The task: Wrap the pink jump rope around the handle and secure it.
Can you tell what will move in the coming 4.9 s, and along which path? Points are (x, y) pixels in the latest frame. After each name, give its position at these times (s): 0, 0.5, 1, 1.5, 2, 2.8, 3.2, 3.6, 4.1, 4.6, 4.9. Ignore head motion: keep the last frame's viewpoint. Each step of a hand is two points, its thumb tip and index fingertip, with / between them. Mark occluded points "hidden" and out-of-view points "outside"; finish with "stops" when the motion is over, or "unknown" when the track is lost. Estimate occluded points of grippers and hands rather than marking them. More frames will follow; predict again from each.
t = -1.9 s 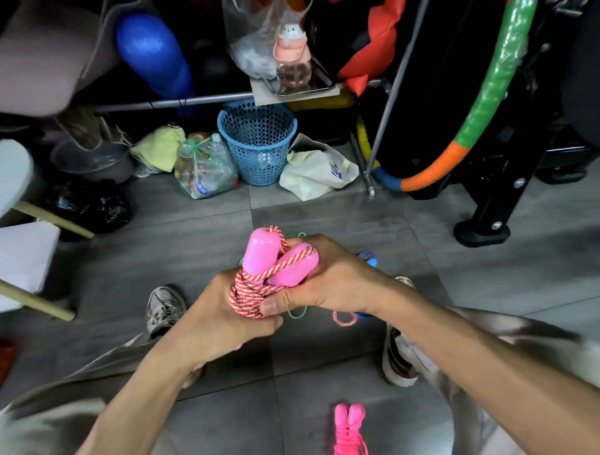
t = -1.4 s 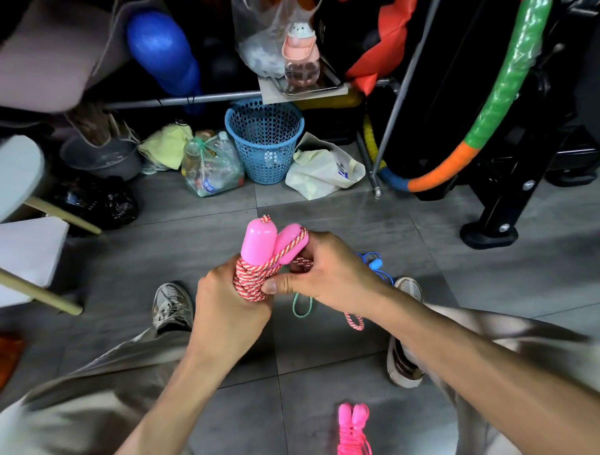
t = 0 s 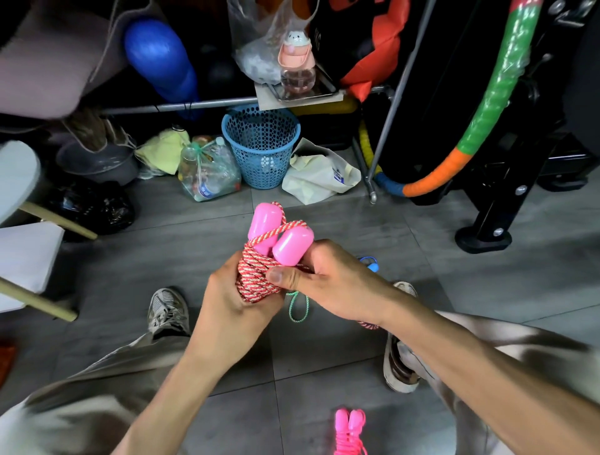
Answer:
pink-handled jump rope with red-and-white striped cord: (262, 265) (267, 266) (282, 267) (280, 272) (267, 278) (264, 391) outside outside outside outside outside
left hand: (284, 292)/(280, 274) (292, 293)/(288, 255) (287, 286)/(282, 244) (303, 292)/(286, 256) (299, 302)/(270, 259) (294, 425)/(282, 352) outside/(277, 451) (288, 450)/(285, 429) (283, 444)/(273, 437) (275, 447)/(285, 436) (285, 451)/(296, 434)
right hand: (262, 273)/(270, 274) (273, 269)/(275, 271) (293, 266)/(307, 278) (302, 263)/(306, 266) (280, 271)/(281, 266) (293, 365)/(296, 369) (293, 444)/(282, 409) (294, 432)/(296, 452) (291, 428)/(284, 426) (310, 418)/(289, 419) (318, 441)/(311, 451)

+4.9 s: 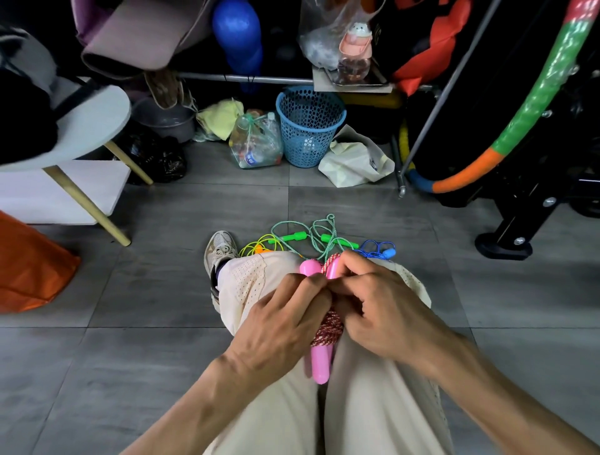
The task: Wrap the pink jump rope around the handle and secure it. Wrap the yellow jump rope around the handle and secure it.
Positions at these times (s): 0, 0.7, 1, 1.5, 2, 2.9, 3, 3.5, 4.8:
pink-handled jump rope with red-and-white striped cord: (327, 326) (322, 316) (321, 316) (318, 317) (320, 318) (339, 264) (340, 256) (346, 273) (329, 339)
left hand: (314, 307)/(325, 297) (324, 289)/(329, 289) (322, 287)/(315, 278) (324, 294)/(327, 280) (318, 295)/(328, 290) (351, 291)/(320, 230) (356, 285)/(327, 230) (349, 289)/(345, 268) (300, 267)/(306, 252)
right hand: (340, 300)/(334, 308) (329, 291)/(332, 292) (333, 288)/(331, 285) (329, 297)/(329, 292) (340, 296)/(331, 293) (362, 249)/(374, 245) (360, 240)/(373, 234) (332, 255)/(342, 253) (322, 332)/(324, 337)

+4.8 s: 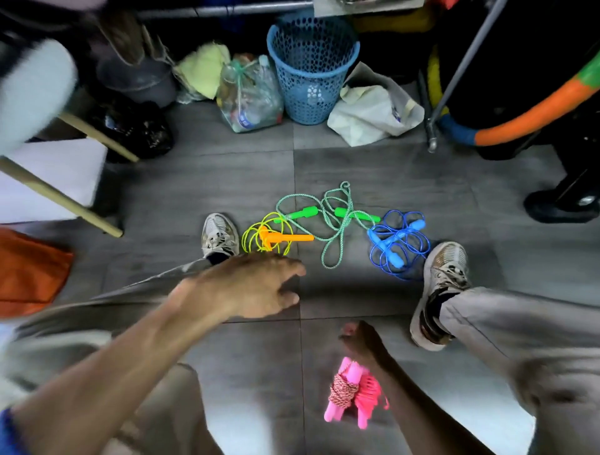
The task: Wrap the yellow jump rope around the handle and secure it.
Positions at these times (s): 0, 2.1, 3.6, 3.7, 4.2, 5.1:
yellow jump rope with orange handles: (270, 237) (359, 224) (362, 238) (368, 238) (380, 229) (364, 191)
left hand: (305, 285)/(313, 259) (337, 198)/(331, 192) (363, 154)/(351, 138) (383, 192)/(383, 177) (374, 148)/(380, 144) (324, 129)/(331, 116)
right hand: (340, 334)/(343, 337) (363, 216)/(340, 200) (397, 123)/(380, 130) (426, 100)/(406, 104) (402, 213)/(369, 198) (408, 178)/(401, 166)

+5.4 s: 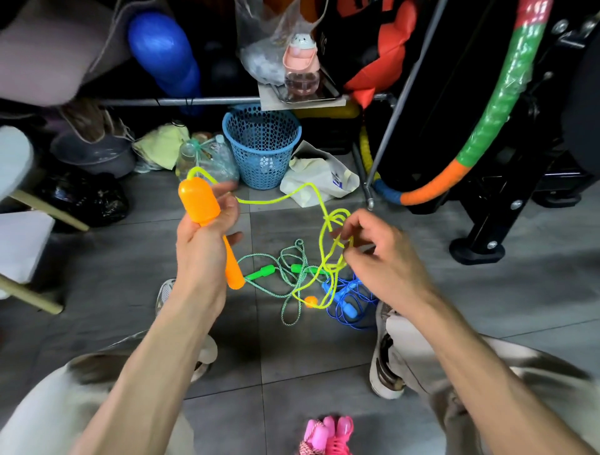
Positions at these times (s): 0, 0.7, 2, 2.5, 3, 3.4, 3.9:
yellow jump rope with orange handles: (323, 246) (308, 262) (273, 305) (273, 335) (285, 318) (269, 309) (271, 310)
left hand: (237, 200)/(237, 188) (289, 237)/(282, 242) (292, 232)/(304, 231) (316, 307)/(304, 314) (304, 269)/(308, 277) (307, 263)/(307, 278) (315, 274)/(314, 289)
right hand: (344, 251)/(344, 242) (361, 219)/(352, 211) (284, 289)/(274, 263) (287, 294)/(273, 259) (321, 224)/(314, 247) (386, 188)/(354, 203) (376, 204)/(367, 207)

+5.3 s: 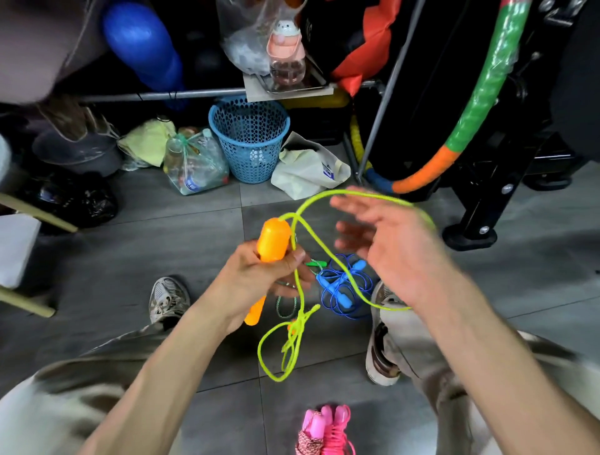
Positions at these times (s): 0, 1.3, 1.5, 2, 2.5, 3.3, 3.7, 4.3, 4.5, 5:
yellow jump rope with orange handles: (298, 291) (289, 286) (280, 292) (279, 287) (269, 288) (271, 283) (287, 287) (282, 313) (291, 309) (271, 284)
left hand: (301, 252)/(304, 260) (295, 258)/(297, 248) (274, 238)/(278, 232) (272, 235)/(271, 224) (266, 233)/(265, 225) (262, 237)/(266, 229) (274, 238)/(281, 235) (319, 303)/(313, 289) (307, 277)/(305, 264) (256, 238)/(259, 237)
right hand: (348, 226)/(334, 206) (303, 238)/(303, 238) (288, 266)/(283, 264) (306, 240)/(284, 258) (288, 298)/(283, 293) (320, 224)/(313, 233) (348, 198)/(335, 208) (356, 192)/(355, 201) (324, 233)/(323, 235) (287, 253)/(288, 267)

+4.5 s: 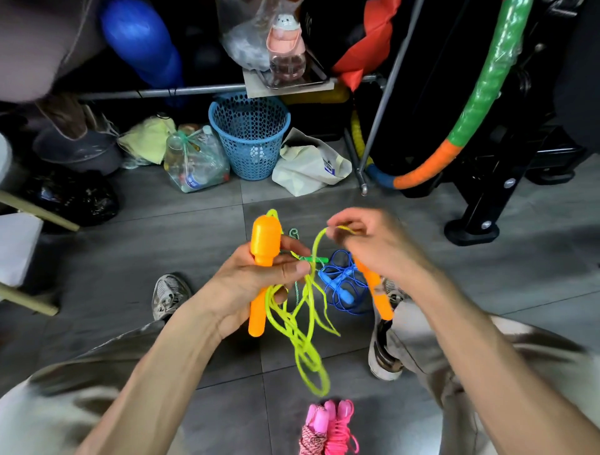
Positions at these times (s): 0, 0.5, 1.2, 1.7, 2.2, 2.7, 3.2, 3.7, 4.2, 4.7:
yellow jump rope with orange handles: (295, 305) (274, 280) (292, 252) (277, 247) (301, 308) (313, 287) (298, 258) (272, 281) (284, 272) (298, 277)
left hand: (311, 273)/(309, 259) (259, 234)/(262, 233) (158, 217)/(156, 212) (223, 249)/(226, 251) (323, 281)/(324, 271) (329, 267)/(338, 264) (296, 252)/(293, 248) (310, 265)/(291, 259) (290, 245)/(293, 251) (274, 241)/(278, 248)
right hand: (327, 228)/(326, 230) (291, 248)/(291, 263) (418, 191)/(405, 193) (355, 187)/(336, 193) (338, 197)/(309, 198) (376, 179)/(354, 189) (377, 219)/(384, 180) (323, 246)/(315, 237) (305, 239)/(301, 234) (373, 190)/(355, 217)

